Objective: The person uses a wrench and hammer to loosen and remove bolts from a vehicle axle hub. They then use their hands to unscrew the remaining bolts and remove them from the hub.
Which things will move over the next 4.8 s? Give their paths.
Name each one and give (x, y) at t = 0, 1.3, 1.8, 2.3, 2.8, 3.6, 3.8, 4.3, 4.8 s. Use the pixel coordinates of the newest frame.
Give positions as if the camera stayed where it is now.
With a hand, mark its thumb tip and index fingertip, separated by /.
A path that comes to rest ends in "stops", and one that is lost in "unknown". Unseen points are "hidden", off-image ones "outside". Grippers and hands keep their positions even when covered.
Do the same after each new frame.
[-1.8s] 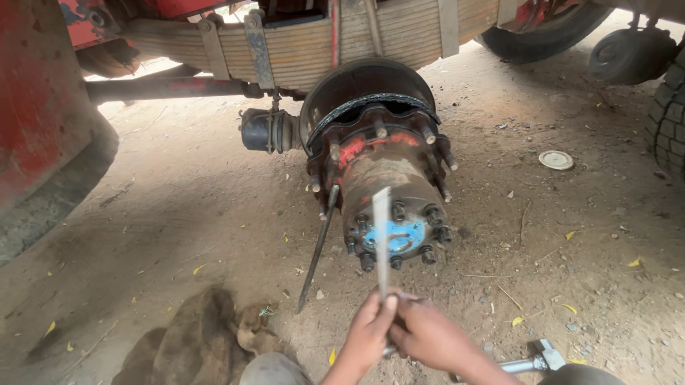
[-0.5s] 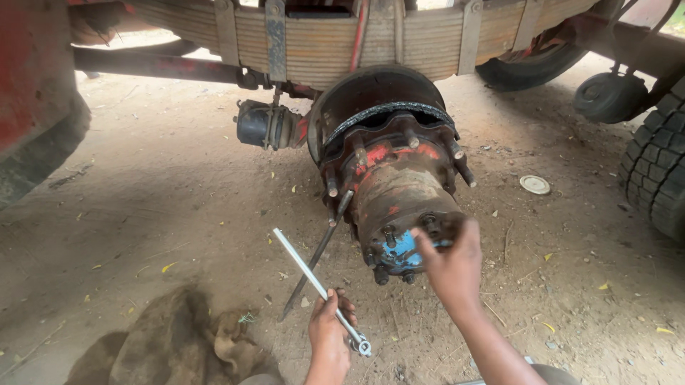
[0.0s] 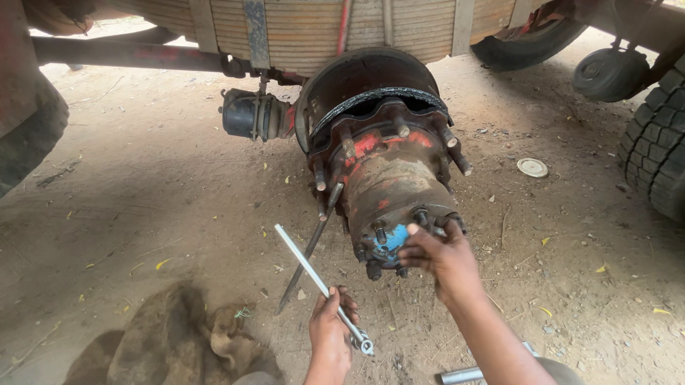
silver socket wrench: (324, 290) (330, 285) (330, 287) (326, 290) (299, 310) (307, 299) (326, 302) (350, 310) (325, 304)
dark hub nut: (425, 222) (424, 222) (426, 223) (576, 249) outside hidden hidden hidden hidden
left hand: (334, 290)/(344, 292) (339, 285)/(350, 288) (339, 287)/(350, 289) (337, 292)/(346, 294) (296, 296)/(308, 302) (319, 304)/(328, 308) (337, 302)/(345, 309) (372, 308)/(389, 314) (332, 301)/(339, 305)
right hand: (418, 226)/(421, 224) (410, 223)/(441, 218) (414, 226)/(442, 220) (578, 245)/(574, 241) outside outside/(645, 376) (469, 348)/(466, 316) (433, 308)/(423, 294) (459, 222)/(439, 230)

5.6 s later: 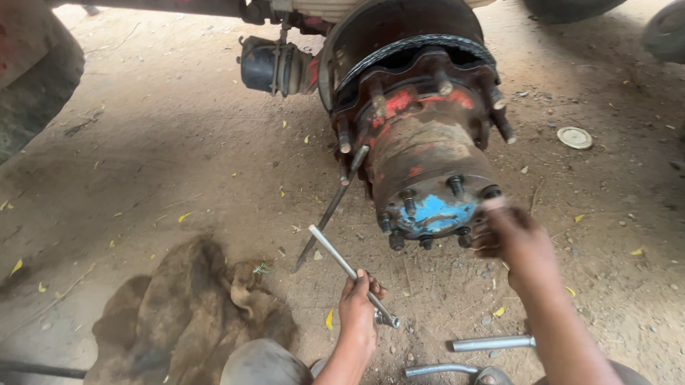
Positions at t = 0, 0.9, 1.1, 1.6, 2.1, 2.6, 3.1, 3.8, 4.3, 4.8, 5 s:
silver socket wrench: (354, 277) (358, 273) (358, 273) (358, 273) (360, 274) (357, 274) (357, 273) (358, 277) (343, 274) (329, 276) (315, 257)
dark hub nut: (496, 202) (501, 206) (500, 205) (500, 206) (500, 205) (500, 210) (500, 207) (551, 236) (672, 323) outside hidden
left hand: (362, 272)/(371, 278) (366, 267)/(375, 277) (367, 269)/(374, 276) (366, 268)/(373, 276) (367, 268)/(374, 277) (363, 266)/(370, 276) (363, 265)/(370, 276) (365, 271)/(373, 279) (352, 271)/(358, 280) (335, 270)/(339, 284) (330, 263)/(336, 273)
right hand: (493, 207)/(492, 214) (488, 211)/(504, 217) (520, 195)/(481, 217) (525, 196)/(485, 211) (502, 200)/(493, 210) (494, 218)/(517, 210) (474, 195)/(505, 197) (545, 217)/(543, 214) (648, 324)/(646, 315) outside outside

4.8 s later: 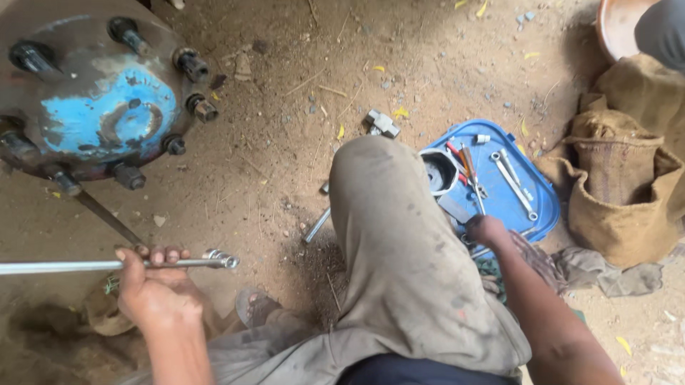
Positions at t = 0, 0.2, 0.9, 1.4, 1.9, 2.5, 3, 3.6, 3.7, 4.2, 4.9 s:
silver socket wrench: (116, 264) (83, 260) (153, 228) (126, 221) (56, 185) (59, 186) (65, 185) (71, 191) (70, 193) (83, 194) (90, 194)
dark hub nut: (202, 108) (202, 108) (184, 70) (196, 69) (199, 67) (209, 67) (215, 62) (430, 18) (447, 78) hidden hidden
left hand: (115, 253)/(139, 259) (111, 249)/(129, 251) (148, 214)/(167, 220) (114, 200)/(145, 208) (56, 155)/(81, 177) (61, 158)/(92, 176) (65, 160)/(98, 179) (58, 162)/(90, 182) (56, 164)/(90, 181) (60, 168)/(100, 190) (65, 163)/(108, 187)
right hand: (458, 224)/(460, 219) (453, 175)/(454, 172) (217, 39)/(206, 92) (235, 40)/(221, 87) (227, 49)/(217, 70) (196, 75)/(219, 59) (210, 69)/(227, 57) (434, 29)/(433, 7) (444, 83)/(438, 67) (455, 168)/(467, 170) (233, 98)/(230, 113)

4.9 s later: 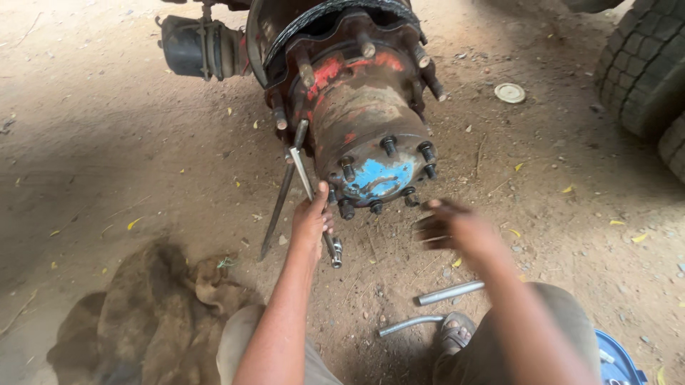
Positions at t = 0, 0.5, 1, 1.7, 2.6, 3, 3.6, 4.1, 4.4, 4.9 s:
right hand: (439, 203)/(424, 209) (426, 199)/(407, 206) (407, 205)/(416, 206) (407, 202)/(415, 203) (402, 204)/(413, 209) (413, 196)/(401, 203) (408, 205)/(416, 206) (411, 203)/(412, 209) (417, 197)/(406, 209) (422, 190)/(411, 192)

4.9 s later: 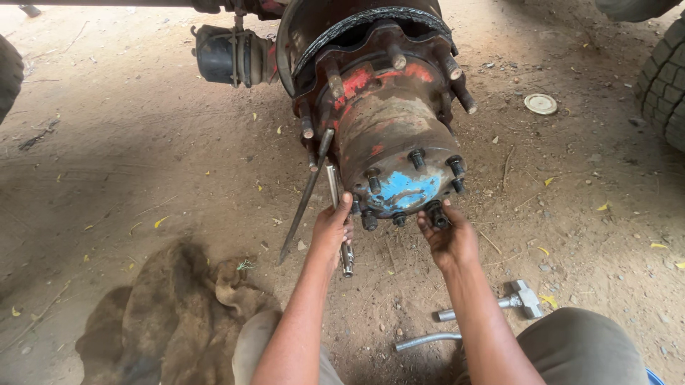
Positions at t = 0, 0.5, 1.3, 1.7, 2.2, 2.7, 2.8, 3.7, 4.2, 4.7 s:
silver socket wrench: (339, 219) (340, 219) (340, 220) (340, 223) (333, 223) hidden hidden hidden (353, 236) (323, 221)
dark hub nut: (440, 219) (438, 218) (440, 217) (437, 219) (438, 217) (441, 226) (442, 230) (667, 248) outside hidden
left hand: (347, 196)/(346, 216) (347, 196)/(345, 216) (347, 197)/(346, 216) (345, 197)/(345, 216) (340, 198)/(339, 215) (385, 204)/(390, 209) (405, 221)/(406, 228) (401, 194)/(404, 192) (361, 193)/(359, 211) (328, 191)/(339, 194)
right hand: (447, 204)/(436, 205) (442, 203)/(437, 205) (442, 207)/(443, 207) (440, 202)/(441, 204) (438, 197)/(433, 198) (445, 202)/(440, 202) (444, 200)/(439, 204) (677, 253)/(667, 234) outside outside

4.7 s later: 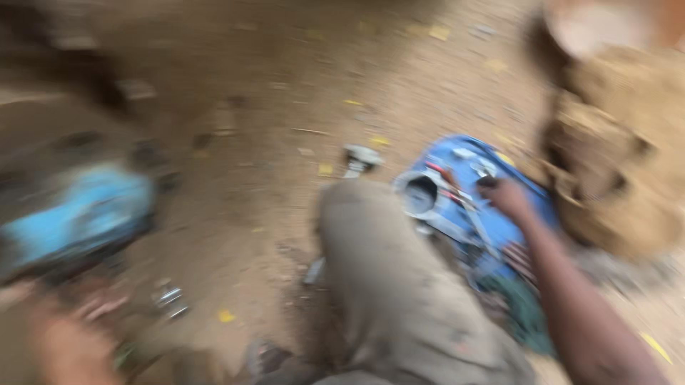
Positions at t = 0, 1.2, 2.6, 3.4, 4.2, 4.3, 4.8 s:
silver socket wrench: (75, 299) (102, 295) (95, 301) (93, 308) (99, 307) (97, 308) (109, 304)
dark hub nut: hidden (168, 219) (356, 65) (485, 186) hidden hidden hidden
left hand: (23, 279)/(75, 249) (56, 264)/(108, 275) (43, 273)/(93, 253) (46, 269)/(78, 256) (62, 259)/(104, 273) (65, 257)/(104, 274) (75, 256)/(116, 271)
right hand: (468, 184)/(468, 176) (163, 203)/(162, 208) (352, 96)/(354, 80) (470, 174)/(465, 176) (133, 237)/(116, 280) (130, 239)/(117, 274) (126, 247)/(140, 272)

